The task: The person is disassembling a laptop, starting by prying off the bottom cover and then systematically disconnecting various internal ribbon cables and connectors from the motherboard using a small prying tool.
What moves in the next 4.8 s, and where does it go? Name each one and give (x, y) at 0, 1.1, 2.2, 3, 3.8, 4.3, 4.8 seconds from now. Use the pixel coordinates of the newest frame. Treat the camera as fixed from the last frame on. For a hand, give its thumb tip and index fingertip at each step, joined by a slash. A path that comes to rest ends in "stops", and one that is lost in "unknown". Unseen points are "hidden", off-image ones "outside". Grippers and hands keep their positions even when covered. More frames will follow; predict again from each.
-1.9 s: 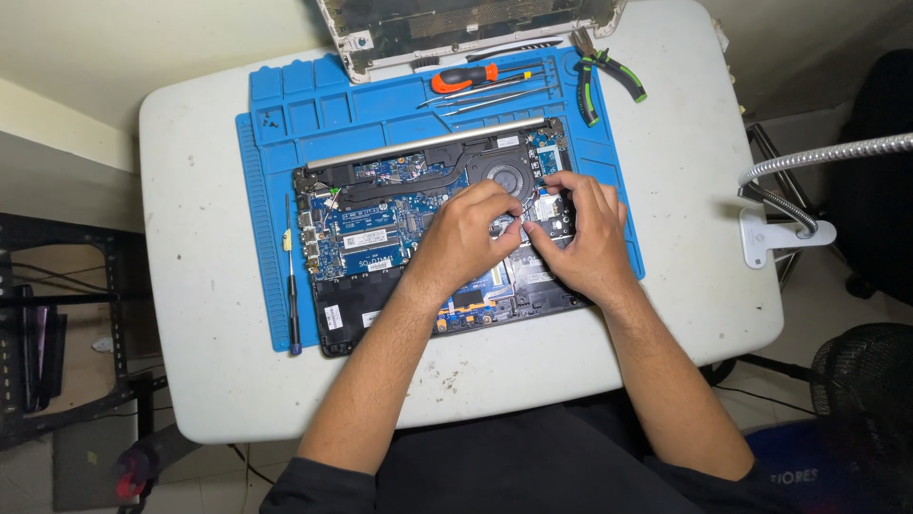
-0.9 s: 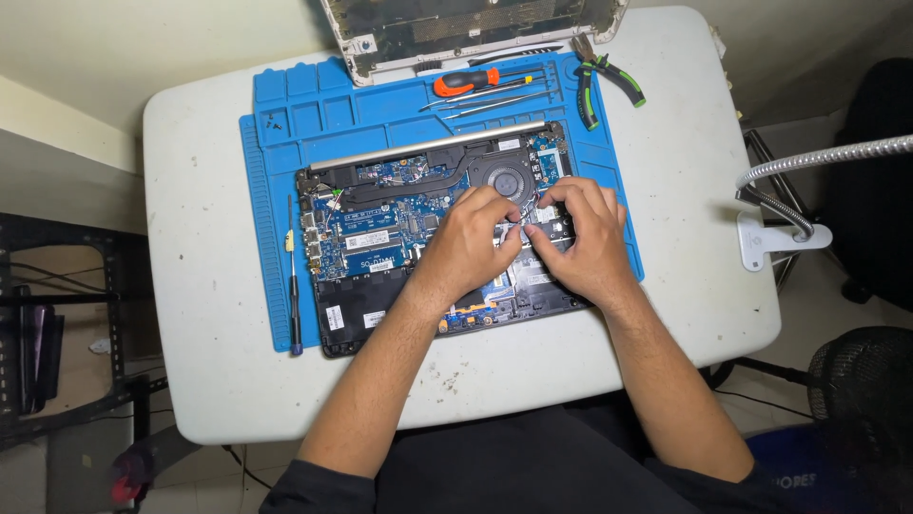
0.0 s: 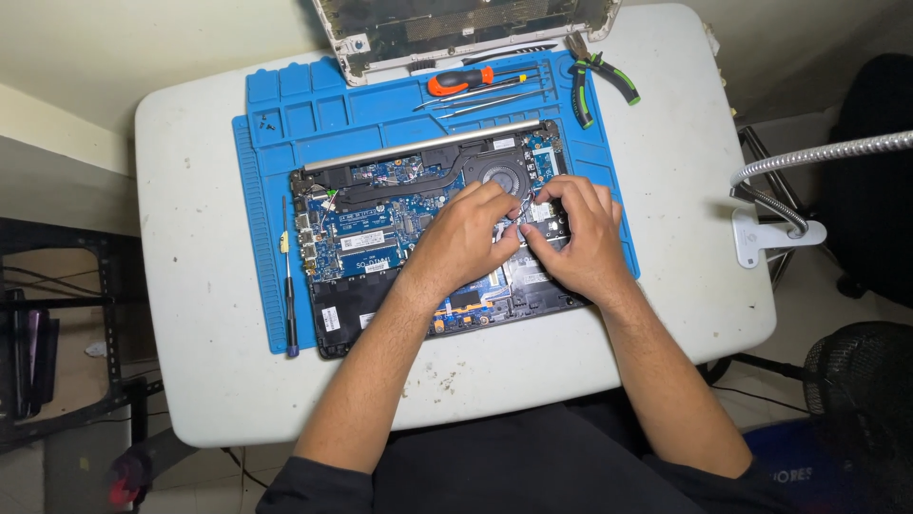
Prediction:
left hand: (515, 226)/(514, 218) (514, 222)/(513, 218) (514, 226)/(505, 219) (281, 217)/(283, 204) (304, 227)/(305, 221) stops
right hand: (526, 231)/(539, 204) (527, 231)/(541, 201) (526, 231)/(542, 200) (506, 225)/(512, 206) (330, 235)/(313, 179) stops

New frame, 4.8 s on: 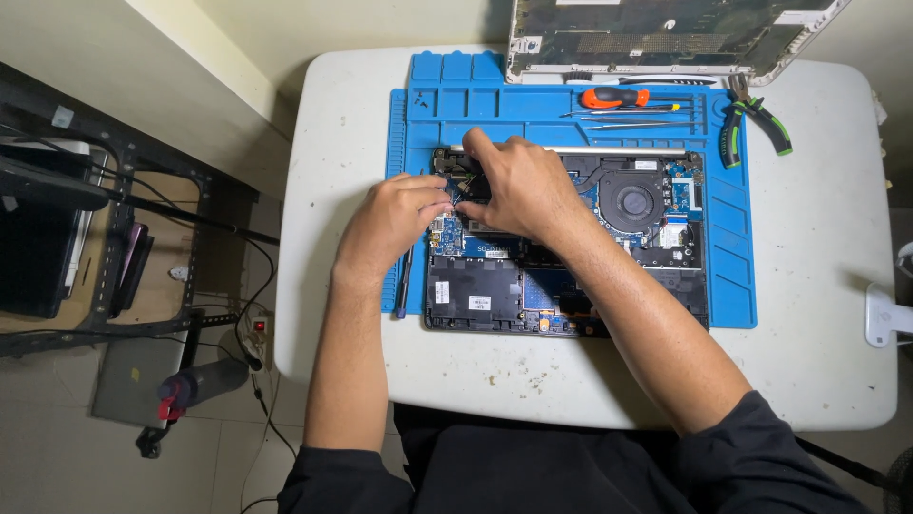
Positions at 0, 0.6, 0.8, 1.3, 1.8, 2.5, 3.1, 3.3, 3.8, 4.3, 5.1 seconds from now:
left hand: (445, 203)/(448, 197) (440, 180)/(446, 178) (436, 178)/(440, 173) (452, 179)/(459, 174) (457, 174)/(460, 167) (459, 175)/(464, 168) (460, 176)/(465, 170) (460, 177)/(466, 171) (449, 159)/(461, 151) (444, 159)/(447, 149) (439, 164)/(448, 158)
right hand: (467, 213)/(473, 159) (468, 200)/(459, 193) (468, 174)/(468, 172) (489, 168)/(482, 167) (481, 185)/(489, 180) (479, 187)/(488, 180) (474, 188)/(485, 182) (476, 186)/(487, 183) (474, 180)/(486, 176) (471, 178)/(475, 182) (471, 166)/(477, 158)

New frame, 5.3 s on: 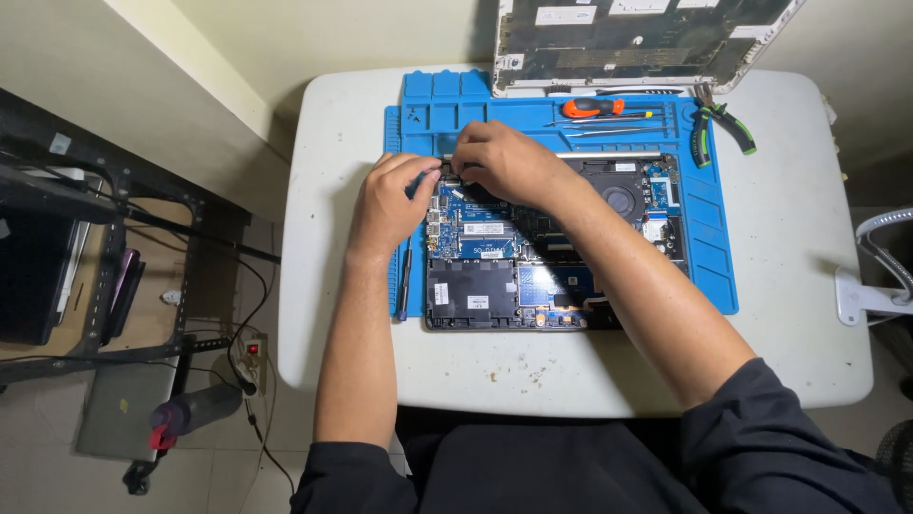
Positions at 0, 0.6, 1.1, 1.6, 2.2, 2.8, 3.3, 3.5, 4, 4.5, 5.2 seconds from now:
thin black-handled precision screwdriver with yellow tape on its shaft: (408, 254) (408, 254) (408, 254) (408, 254) (408, 254) (408, 254) (408, 254) (408, 254) (408, 254) (421, 249) (610, 158)
left hand: (431, 172)/(442, 166) (413, 168)/(435, 165) (414, 170)/(433, 168) (426, 171)/(438, 165) (434, 176)/(438, 172) (438, 178)/(439, 178) (436, 172)/(435, 174) (431, 164)/(429, 167) (376, 196)/(361, 201) (416, 277)/(404, 270) (566, 167)/(569, 160)
right hand: (466, 177)/(461, 172) (478, 180)/(474, 175) (465, 190)/(466, 185) (459, 183)/(459, 184) (461, 181)/(459, 179) (456, 177)/(459, 176) (454, 152)/(463, 160) (454, 157)/(457, 154) (611, 183)/(616, 178) (674, 205)/(669, 200) (692, 193)/(684, 169)

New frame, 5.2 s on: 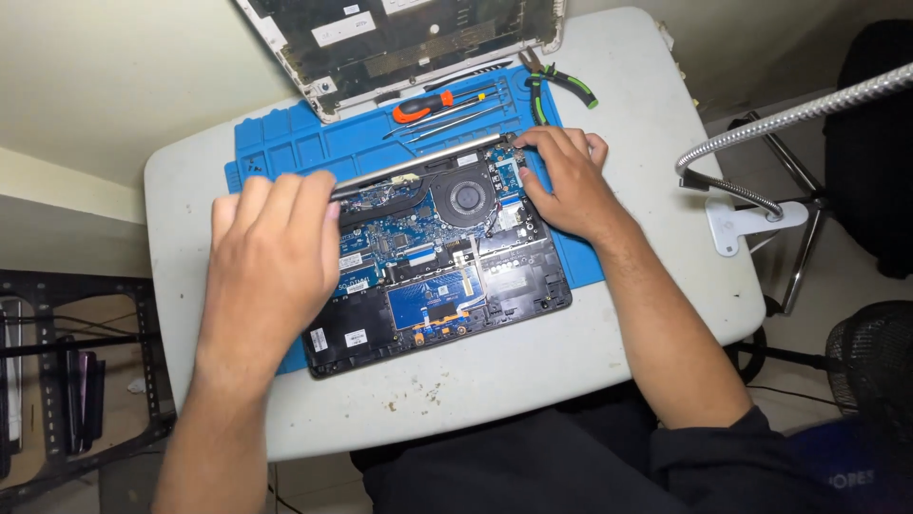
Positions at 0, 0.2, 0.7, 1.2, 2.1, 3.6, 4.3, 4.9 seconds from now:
thin black-handled precision screwdriver with yellow tape on its shaft: (351, 194) (405, 161) (428, 146) (435, 145) (447, 150) hidden hidden hidden
left hand: (327, 210)/(329, 201) (386, 163)/(378, 165) (418, 138)/(415, 139) (425, 138)/(421, 137) (432, 136)/(423, 142) (466, 104)/(470, 126) (500, 114)/(484, 126) (481, 101)/(475, 127)

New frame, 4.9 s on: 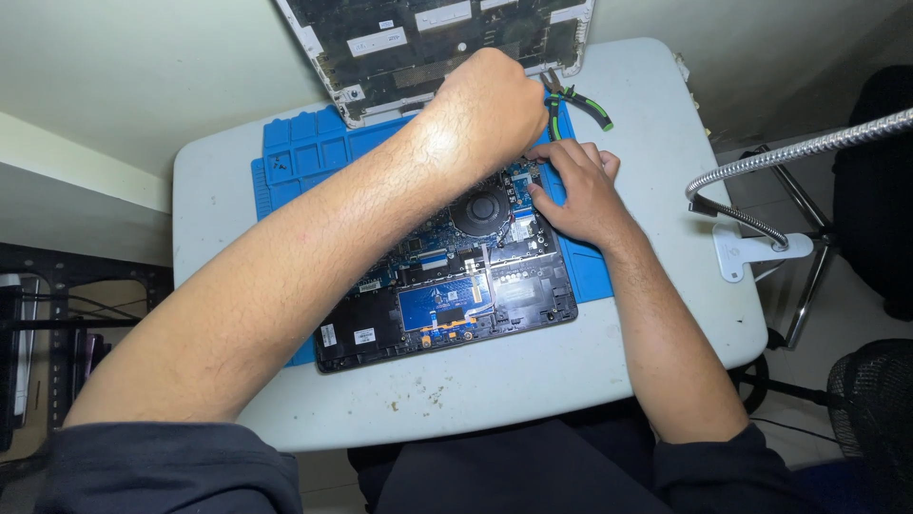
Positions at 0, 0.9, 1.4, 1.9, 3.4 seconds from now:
thin black-handled precision screwdriver with yellow tape on its shaft: hidden (434, 166) (411, 221) (421, 231) (429, 235)
left hand: (502, 115)/(494, 138) (423, 155)/(402, 165) (393, 229)/(402, 233) (399, 234)/(405, 237) (420, 241)/(414, 230)
right hand: (533, 187)/(529, 161) (541, 174)/(533, 156) (491, 203)/(493, 181) (496, 201)/(503, 189) (466, 237)/(473, 223)

